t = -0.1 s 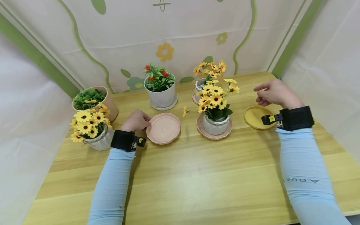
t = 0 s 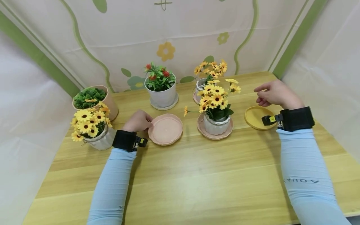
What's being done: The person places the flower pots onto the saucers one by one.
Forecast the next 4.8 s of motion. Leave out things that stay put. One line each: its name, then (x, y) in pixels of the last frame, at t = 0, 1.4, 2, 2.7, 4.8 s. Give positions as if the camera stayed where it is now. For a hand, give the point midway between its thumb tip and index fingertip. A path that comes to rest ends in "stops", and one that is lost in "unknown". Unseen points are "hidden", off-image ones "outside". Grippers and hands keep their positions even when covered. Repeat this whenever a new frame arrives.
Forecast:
peach pot with green leafy plant: (95, 102) (95, 102) (95, 102) (95, 102) (89, 96)
left hand: (152, 125) (153, 126) (154, 127) (152, 121) (69, 100)
right hand: (258, 92) (197, 103) (186, 127) (184, 129) (182, 125)

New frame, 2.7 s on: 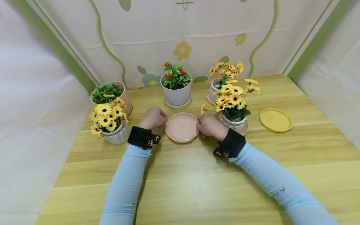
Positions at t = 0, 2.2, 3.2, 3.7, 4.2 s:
pink round saucer: (182, 128) (183, 127) (183, 128) (184, 128) (184, 140)
peach pot with green leafy plant: (111, 97) (107, 92) (134, 75) (162, 99) (178, 116)
left hand: (167, 119) (88, 95) (113, 73) (144, 96) (162, 111)

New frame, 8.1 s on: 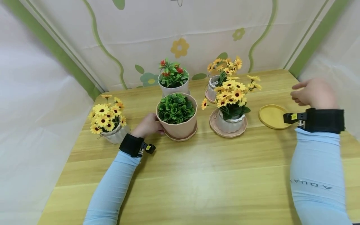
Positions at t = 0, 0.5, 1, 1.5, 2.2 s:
yellow saucer: (275, 116) (273, 114) (271, 112) (274, 93) (256, 49)

